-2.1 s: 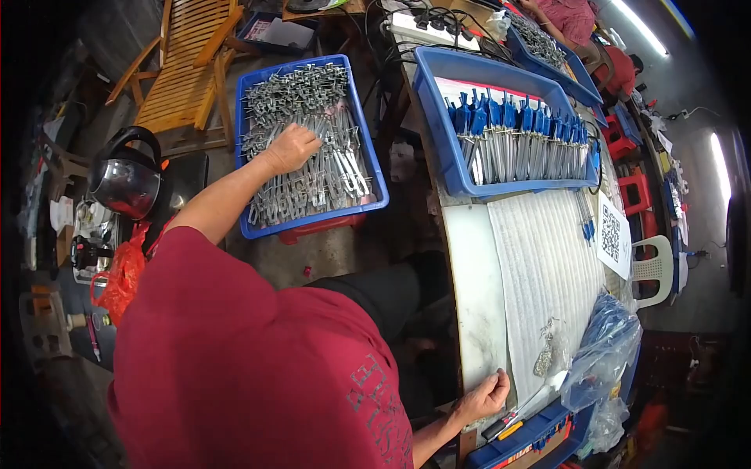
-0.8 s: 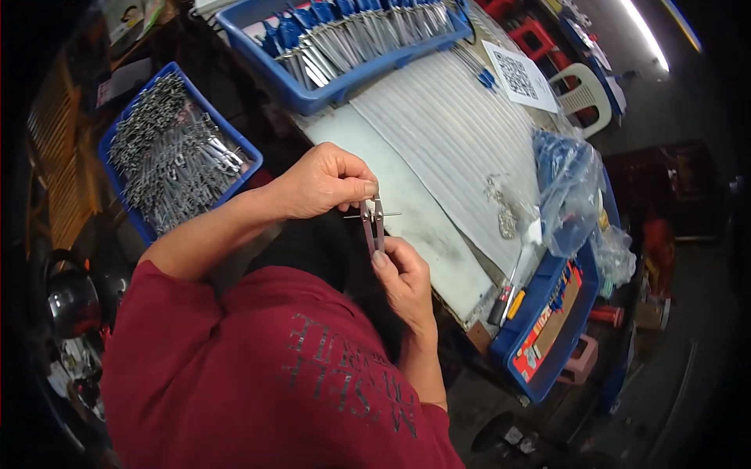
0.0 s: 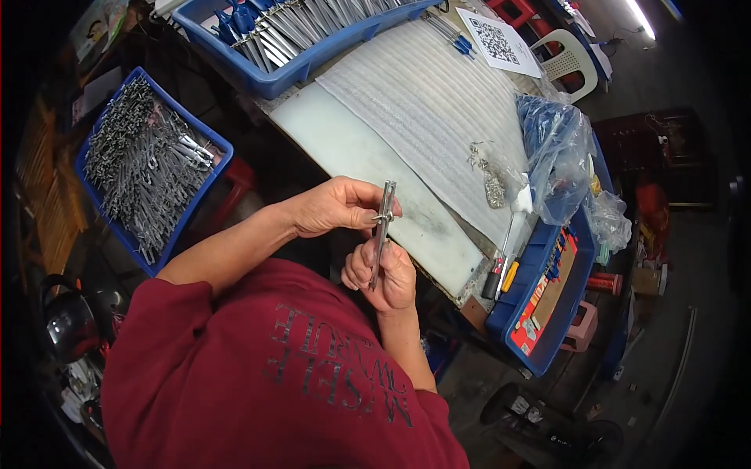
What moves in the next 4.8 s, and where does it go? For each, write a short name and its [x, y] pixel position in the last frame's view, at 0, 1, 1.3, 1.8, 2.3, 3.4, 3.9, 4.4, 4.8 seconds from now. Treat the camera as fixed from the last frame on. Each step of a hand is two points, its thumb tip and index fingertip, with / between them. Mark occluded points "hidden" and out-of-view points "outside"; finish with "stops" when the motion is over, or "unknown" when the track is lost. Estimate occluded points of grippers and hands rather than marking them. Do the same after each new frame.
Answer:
silver metal drafting compass: [381, 234] [376, 238] [378, 240] [374, 238] [372, 242] stops
left hand: [381, 219]/[397, 210] [381, 223]/[391, 222] [381, 223]/[392, 221] [378, 223]/[385, 222] [376, 228]/[378, 227] [375, 227]/[378, 230] [369, 233]/[372, 232] [379, 233]/[378, 234] [379, 231]/[381, 233]
right hand: [394, 246]/[371, 264] [391, 233]/[389, 226] [395, 233]/[390, 228] [393, 231]/[387, 228] [385, 236]/[383, 232] [386, 238]/[384, 235] unknown

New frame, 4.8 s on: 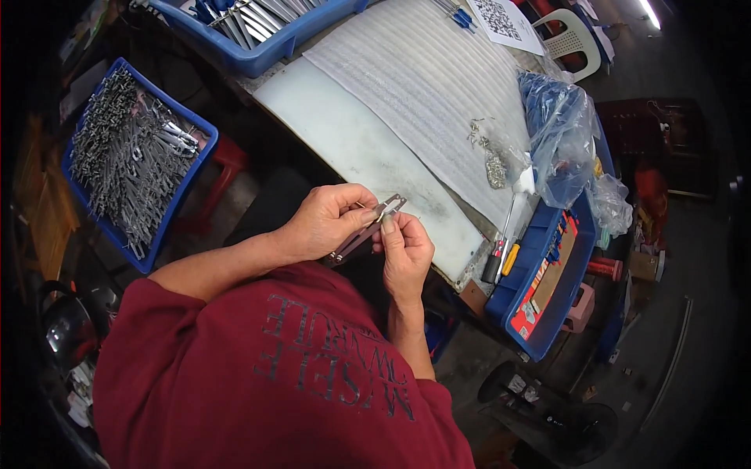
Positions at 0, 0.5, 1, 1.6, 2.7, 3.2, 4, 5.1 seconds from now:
silver metal drafting compass: [368, 230] [371, 230] [372, 234] [372, 233] [377, 226] [380, 226] [391, 228] [396, 231]
left hand: [374, 214]/[377, 217] [373, 216]/[376, 217] [374, 219]/[381, 218] [371, 224]/[381, 217] [375, 222]/[381, 222] [376, 222]/[382, 220] [377, 234]/[380, 232] [381, 236]/[384, 234]
right hand: [388, 219]/[382, 219] [396, 213]/[390, 213] [399, 215]/[393, 217] [397, 218]/[389, 219] [412, 206]/[400, 211] [415, 205]/[402, 207] [408, 212]/[402, 220] [417, 212]/[409, 229]

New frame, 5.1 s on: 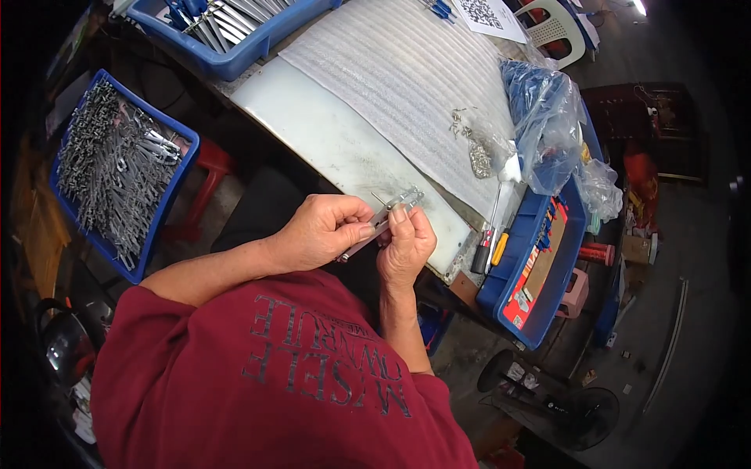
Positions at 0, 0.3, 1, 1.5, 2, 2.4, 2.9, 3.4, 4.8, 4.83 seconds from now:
right hand: [400, 207]/[393, 224] [395, 208]/[394, 212] [397, 208]/[396, 216] [394, 211]/[396, 206] [397, 210]/[396, 213] [398, 210]/[398, 211] [396, 211]/[399, 206] [400, 211]/[402, 212] [415, 212]/[406, 216] [415, 212]/[405, 216]

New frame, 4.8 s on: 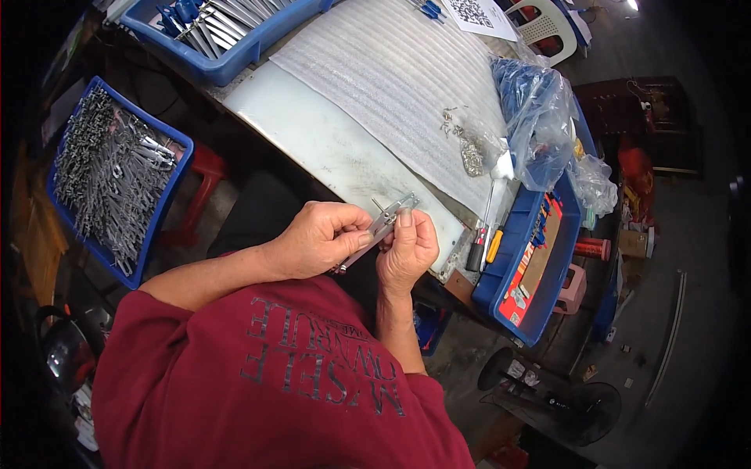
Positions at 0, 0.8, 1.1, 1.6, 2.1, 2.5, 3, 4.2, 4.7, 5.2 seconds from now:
silver metal drafting compass: [377, 233] [375, 235] [375, 236] [374, 230] [374, 228] [373, 227] [373, 226] [368, 222] [362, 223] [358, 228]

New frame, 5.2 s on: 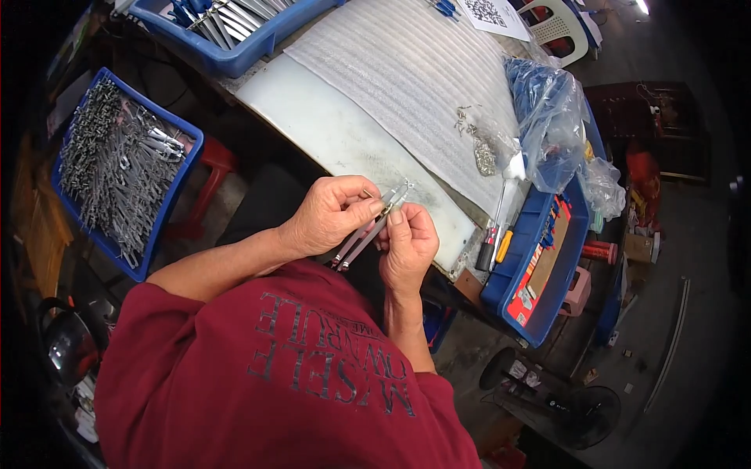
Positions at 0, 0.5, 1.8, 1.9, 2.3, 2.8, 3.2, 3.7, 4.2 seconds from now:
silver metal drafting compass: [372, 225] [372, 224] [371, 222] [372, 223] [372, 223] [372, 225] [371, 220] [382, 210] [377, 218]
left hand: [379, 206]/[380, 211] [379, 207]/[382, 210] [374, 204]/[377, 212] [375, 206]/[378, 210] [374, 206]/[377, 210] [375, 208]/[377, 214] [374, 205]/[377, 210] [377, 210]/[383, 209] [369, 223]/[381, 203]

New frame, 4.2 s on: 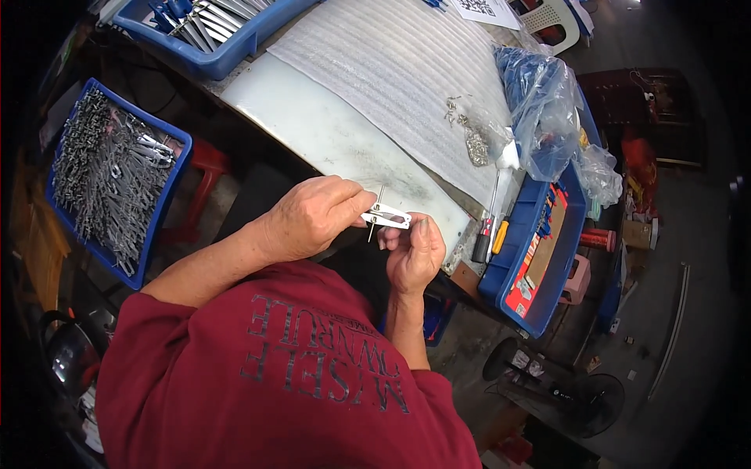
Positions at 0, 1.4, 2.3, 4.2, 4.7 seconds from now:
silver metal drafting compass: [367, 215] [368, 214] [371, 212] [397, 186] [392, 171]
left hand: [359, 219]/[369, 199] [355, 222]/[364, 203] [355, 220]/[367, 200] [388, 193]/[395, 178] [382, 179]/[387, 165]
right hand: [426, 222]/[402, 217] [403, 213]/[397, 223] [405, 216]/[400, 225] [430, 193]/[429, 206] [539, 143]/[538, 143]

